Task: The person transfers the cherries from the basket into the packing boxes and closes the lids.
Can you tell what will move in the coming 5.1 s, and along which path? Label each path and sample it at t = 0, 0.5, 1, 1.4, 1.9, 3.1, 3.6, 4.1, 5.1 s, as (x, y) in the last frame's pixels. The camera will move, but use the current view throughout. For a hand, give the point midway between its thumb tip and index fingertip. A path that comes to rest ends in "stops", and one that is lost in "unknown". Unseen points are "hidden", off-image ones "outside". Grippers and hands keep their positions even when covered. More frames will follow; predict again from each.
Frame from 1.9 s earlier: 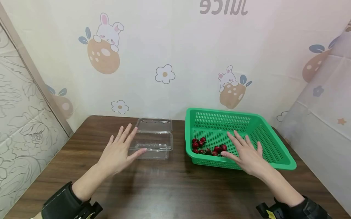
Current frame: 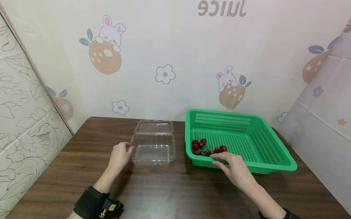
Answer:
clear plastic clamshell box: (154, 143) (156, 145) (157, 147) (157, 149) (157, 150) stops
left hand: (135, 147) (137, 150) (138, 153) (137, 155) (137, 157) stops
right hand: (217, 162) (218, 162) (218, 161) (222, 152) (216, 149) (218, 158) (219, 158) (221, 154) (225, 146)

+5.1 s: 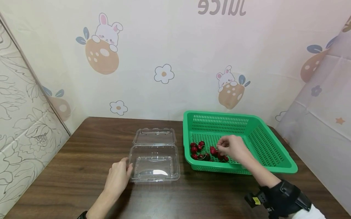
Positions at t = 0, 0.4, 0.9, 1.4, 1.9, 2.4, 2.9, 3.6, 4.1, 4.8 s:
pair of red cherries: (215, 151) (214, 149) (208, 148) (200, 149) (189, 153) (177, 160) (166, 166) (161, 170) (161, 171) (162, 173)
right hand: (224, 148) (223, 145) (218, 145) (212, 147) (201, 154) (188, 162) (174, 169) (167, 173) stops

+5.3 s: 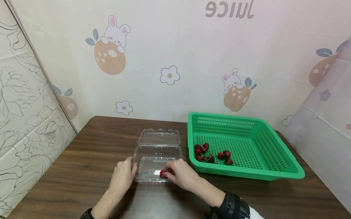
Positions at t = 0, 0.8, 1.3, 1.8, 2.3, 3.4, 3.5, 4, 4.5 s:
right hand: (169, 175) (172, 172) (186, 163) (202, 155) (209, 152) (213, 158) stops

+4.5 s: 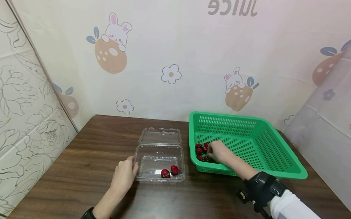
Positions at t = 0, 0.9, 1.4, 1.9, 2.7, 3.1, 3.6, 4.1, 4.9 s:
pair of red cherries: (200, 155) (203, 150) (204, 143) (198, 138) (172, 146) (159, 151) (153, 159) (149, 167) (148, 173)
right hand: (213, 156) (217, 150) (219, 145) (214, 142) (188, 149) (174, 154) (166, 160) (162, 167) (161, 172)

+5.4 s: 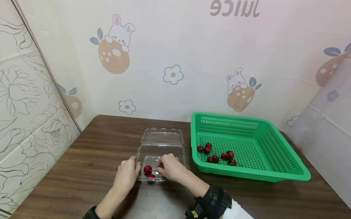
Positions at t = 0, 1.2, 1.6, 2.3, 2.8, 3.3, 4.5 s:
right hand: (161, 172) (178, 160) (194, 155) (212, 155) (213, 158) (214, 163) (213, 165)

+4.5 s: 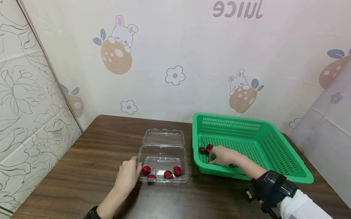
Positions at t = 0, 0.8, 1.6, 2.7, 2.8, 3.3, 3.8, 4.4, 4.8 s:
pair of red cherries: hidden hidden (209, 160) (209, 150) (208, 147) (203, 142) (190, 138) (174, 142) (170, 149)
right hand: (215, 167) (218, 166) (219, 161) (226, 150) (226, 148) (221, 143) (208, 139) (191, 143) (185, 148)

